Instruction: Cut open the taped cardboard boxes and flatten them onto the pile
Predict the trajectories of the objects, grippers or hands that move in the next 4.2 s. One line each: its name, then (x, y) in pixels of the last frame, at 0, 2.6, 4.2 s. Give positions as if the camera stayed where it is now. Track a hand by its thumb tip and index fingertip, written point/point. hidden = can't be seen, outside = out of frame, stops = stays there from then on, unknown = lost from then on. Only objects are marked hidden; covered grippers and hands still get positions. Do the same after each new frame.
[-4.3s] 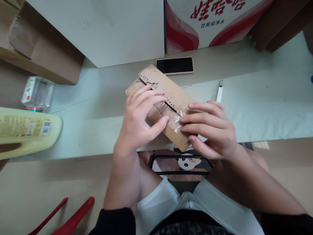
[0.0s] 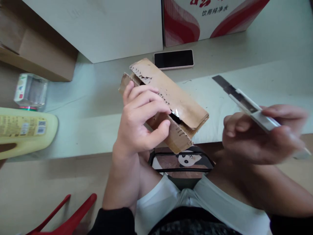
small taped brown cardboard box: (165, 104) (167, 101) (157, 92)
left hand: (166, 119)/(167, 118) (109, 93)/(123, 99) unknown

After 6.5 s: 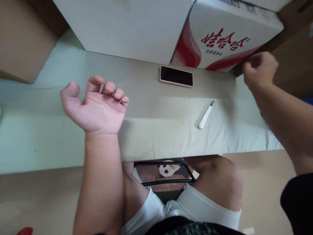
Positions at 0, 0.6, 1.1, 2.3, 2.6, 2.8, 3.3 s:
brown cardboard box with clear tape and torn flaps: hidden hidden hidden outside outside (52, 66) (170, 112)
left hand: (65, 79)/(97, 83) (46, 76)/(79, 85) (41, 72)/(79, 86) outside/(5, 111) outside outside (51, 96)/(121, 91)
right hand: (238, 68)/(237, 63) (166, 87)/(164, 70) (167, 89)/(168, 73) outside outside/(2, 52) (109, 101)/(127, 78) (196, 122)/(214, 92)

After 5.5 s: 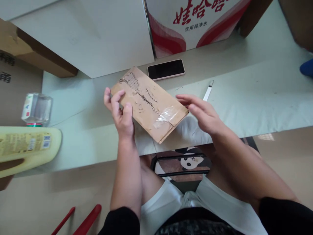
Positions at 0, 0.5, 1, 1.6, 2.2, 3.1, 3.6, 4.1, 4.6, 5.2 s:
white utility knife: (208, 92) (205, 96) (200, 125) (223, 119) (202, 148) (248, 120) (196, 104) (196, 102) (196, 102) (199, 100)
brown cardboard box with clear tape and torn flaps: (149, 104) (149, 105) (148, 106) (150, 105) (150, 104) (149, 102) (145, 100) (129, 92) (117, 94) (142, 92)
left hand: (127, 105)/(122, 95) (129, 104)/(125, 94) (140, 114)/(133, 99) (166, 140)/(164, 128) (167, 140)/(165, 130) (164, 137)/(168, 127) (164, 127)/(154, 116) (132, 121)/(119, 109) (97, 119)/(93, 111) (112, 113)/(116, 110)
right hand: (187, 102)/(177, 99) (200, 106)/(198, 100) (208, 128)/(188, 123) (209, 119)/(202, 119) (184, 136)/(176, 137) (238, 114)/(204, 104) (186, 116)/(194, 97) (185, 115)/(194, 96) (186, 115)/(194, 95) (191, 110)/(197, 95)

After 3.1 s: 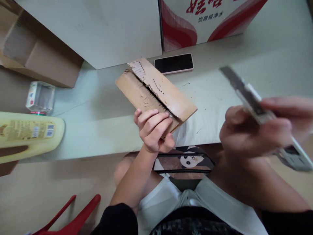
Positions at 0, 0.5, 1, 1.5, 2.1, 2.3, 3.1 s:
white utility knife: (267, 119) (202, 102) (202, 100) (202, 100) (205, 98) (205, 99) (212, 89)
brown cardboard box with clear tape and torn flaps: (156, 95) (152, 93) (136, 84) (123, 85) (148, 86) (151, 91) (163, 90)
left hand: (170, 133)/(174, 122) (169, 123)/(161, 110) (137, 114)/(124, 101) (101, 109)/(97, 101) (116, 105)/(120, 103) (111, 101)/(120, 103) (128, 103)/(124, 101)
right hand: (257, 111)/(217, 99) (191, 114)/(201, 95) (190, 112)/(201, 93) (191, 112)/(201, 92) (197, 108)/(203, 93) (198, 107)/(201, 95) (188, 113)/(185, 97)

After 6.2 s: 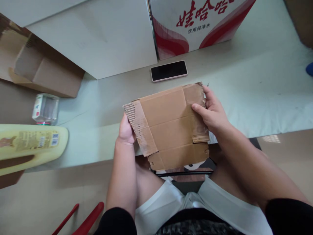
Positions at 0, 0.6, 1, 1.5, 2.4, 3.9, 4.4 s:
brown cardboard box with clear tape and torn flaps: (169, 127) (164, 112) (163, 109) (164, 110) (150, 89) outside (300, 22)
left hand: (128, 107)/(139, 112) (137, 111)/(137, 109) (137, 109)/(137, 107) (137, 109)/(137, 108) (115, 105)/(122, 102) (104, 104)/(119, 102) (93, 96)/(115, 102)
right hand: (192, 105)/(194, 85) (193, 107)/(189, 105) (196, 109)/(187, 105) (194, 109)/(188, 105) (194, 100)/(191, 103) outside (272, 12)/(283, 1)

